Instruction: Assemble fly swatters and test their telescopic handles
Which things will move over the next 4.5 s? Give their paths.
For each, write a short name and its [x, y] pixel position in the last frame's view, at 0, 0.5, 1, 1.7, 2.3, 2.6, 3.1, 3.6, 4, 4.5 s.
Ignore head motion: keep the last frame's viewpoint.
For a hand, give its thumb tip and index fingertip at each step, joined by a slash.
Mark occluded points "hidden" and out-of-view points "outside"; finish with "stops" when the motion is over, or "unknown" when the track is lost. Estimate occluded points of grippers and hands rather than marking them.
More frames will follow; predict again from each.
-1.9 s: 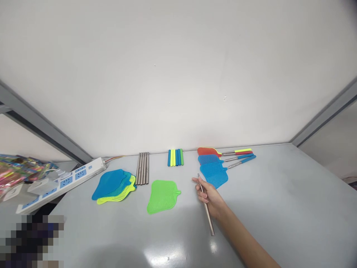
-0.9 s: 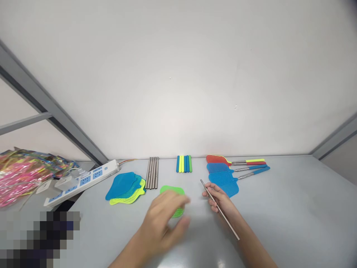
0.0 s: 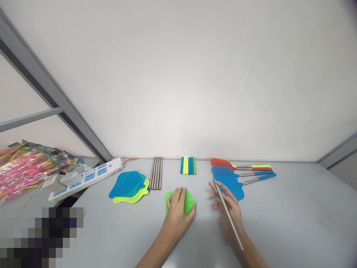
green fly swatter head: [179, 203] [179, 204] [177, 213] [175, 215] [170, 213] [170, 214] [169, 223] [164, 227] [162, 229] [165, 237]
telescopic metal rod: [228, 213] [236, 188] [228, 193] [221, 194] [216, 193] [216, 194] [215, 196] [213, 199] stops
left hand: [192, 205]/[187, 190] [191, 206]/[192, 195] [190, 203]/[192, 201] [191, 207]/[194, 205] [189, 205]/[194, 206] [190, 206]/[194, 206] [190, 207]/[194, 207] [190, 209]/[192, 211] [189, 211]/[194, 212] [190, 212]/[194, 216]
right hand: [222, 192]/[217, 183] [223, 188]/[216, 185] [212, 191]/[207, 191] [207, 195]/[202, 196] [203, 198]/[199, 198] [204, 198]/[199, 198] [202, 201]/[197, 202] [200, 205]/[195, 203] [199, 207]/[194, 205] [198, 209]/[194, 209]

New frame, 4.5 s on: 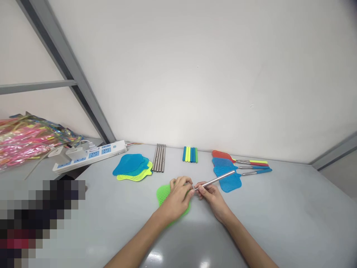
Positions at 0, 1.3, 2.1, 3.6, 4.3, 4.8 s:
green fly swatter head: [173, 200] [182, 182] [184, 184] [184, 186] stops
telescopic metal rod: [215, 180] [222, 182] [226, 185] [226, 187] stops
left hand: [193, 190]/[196, 195] [178, 174]/[174, 166] [184, 178]/[177, 168] [184, 178]/[178, 170] stops
right hand: [200, 188]/[196, 189] [221, 175]/[219, 180] [221, 176]/[220, 184] [220, 177]/[218, 186] [219, 178]/[218, 187] [216, 179]/[214, 187]

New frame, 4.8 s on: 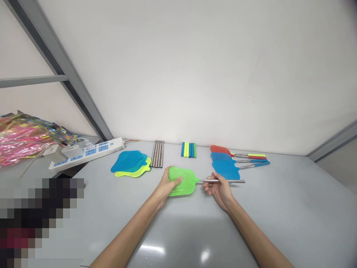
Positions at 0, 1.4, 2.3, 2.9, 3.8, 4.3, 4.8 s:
telescopic metal rod: [223, 181] [224, 179] [223, 178] [228, 175] [227, 176] stops
left hand: [183, 175]/[177, 167] [186, 177]/[182, 168] [183, 171]/[183, 167] [187, 174]/[190, 172] [188, 173]/[191, 173] stops

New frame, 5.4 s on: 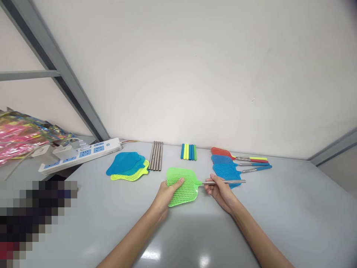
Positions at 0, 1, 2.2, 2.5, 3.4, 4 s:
green fly swatter head: [182, 186] [183, 188] [181, 180] [176, 175] [175, 164] [148, 175]
telescopic metal rod: [224, 182] [225, 181] [222, 181] [216, 176] [212, 173] [194, 180]
left hand: [184, 178]/[187, 178] [185, 180]/[189, 180] [179, 175]/[183, 174] [174, 172]/[177, 170] [168, 167]/[172, 158] [179, 173]/[187, 171]
right hand: [212, 174]/[208, 181] [213, 174]/[209, 181] [216, 172]/[209, 178] [221, 170]/[214, 173] [226, 171]/[223, 174] [212, 177]/[211, 184]

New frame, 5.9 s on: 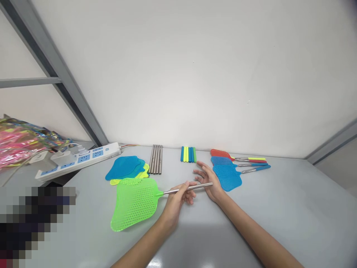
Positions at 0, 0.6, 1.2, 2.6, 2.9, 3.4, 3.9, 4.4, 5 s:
green fly swatter head: [136, 203] [132, 206] [133, 204] [130, 203] [128, 203] [126, 203] [129, 197] [127, 192] [124, 200]
telescopic metal rod: [189, 188] [179, 183] [181, 184] [179, 182] [178, 182] [175, 178] stops
green handle grip: [195, 155] [198, 156] [205, 154] [200, 156] [203, 163] [206, 169] stops
left hand: [189, 183]/[197, 183] [179, 179]/[187, 176] [180, 179]/[187, 177] [179, 178]/[186, 176] [178, 178]/[185, 176] [174, 174]/[182, 170] [175, 173]/[183, 170] [177, 174]/[183, 172] [179, 175]/[184, 173]
right hand: [205, 167]/[201, 162] [206, 161]/[207, 153] [208, 161]/[220, 154] [209, 162]/[215, 153] [215, 167]/[218, 159] [219, 167]/[215, 165] [220, 167]/[216, 166] stops

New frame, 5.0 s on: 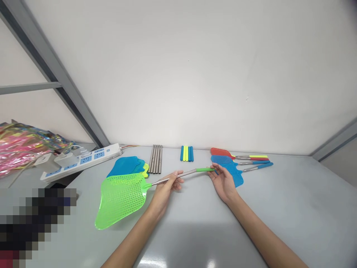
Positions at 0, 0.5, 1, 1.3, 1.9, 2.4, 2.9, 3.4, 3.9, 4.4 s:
green fly swatter head: [122, 199] [123, 195] [127, 195] [128, 192] [126, 193] [128, 193] [129, 193] [127, 185] [130, 186] [135, 198]
telescopic metal rod: [175, 177] [175, 177] [178, 179] [178, 178] [179, 180] [179, 180] [179, 180] [179, 177] [182, 184] [189, 189]
green handle grip: [205, 170] [205, 170] [199, 174] [198, 174] [196, 177] [197, 177] [195, 177] [198, 174] [198, 184] [206, 187]
left hand: [176, 174]/[183, 172] [176, 174]/[183, 172] [180, 176]/[187, 174] [178, 175]/[186, 174] [180, 177]/[187, 175] [181, 177]/[187, 174] [182, 177]/[187, 173] [173, 171]/[184, 171] [178, 177]/[188, 187] [186, 183]/[185, 208]
right hand: [220, 166]/[217, 165] [220, 166]/[216, 165] [215, 168]/[208, 167] [212, 171]/[209, 167] [209, 172]/[205, 167] [210, 171]/[204, 168] [208, 172]/[202, 173] [210, 170]/[204, 172] [205, 177]/[208, 184] [209, 178]/[215, 186]

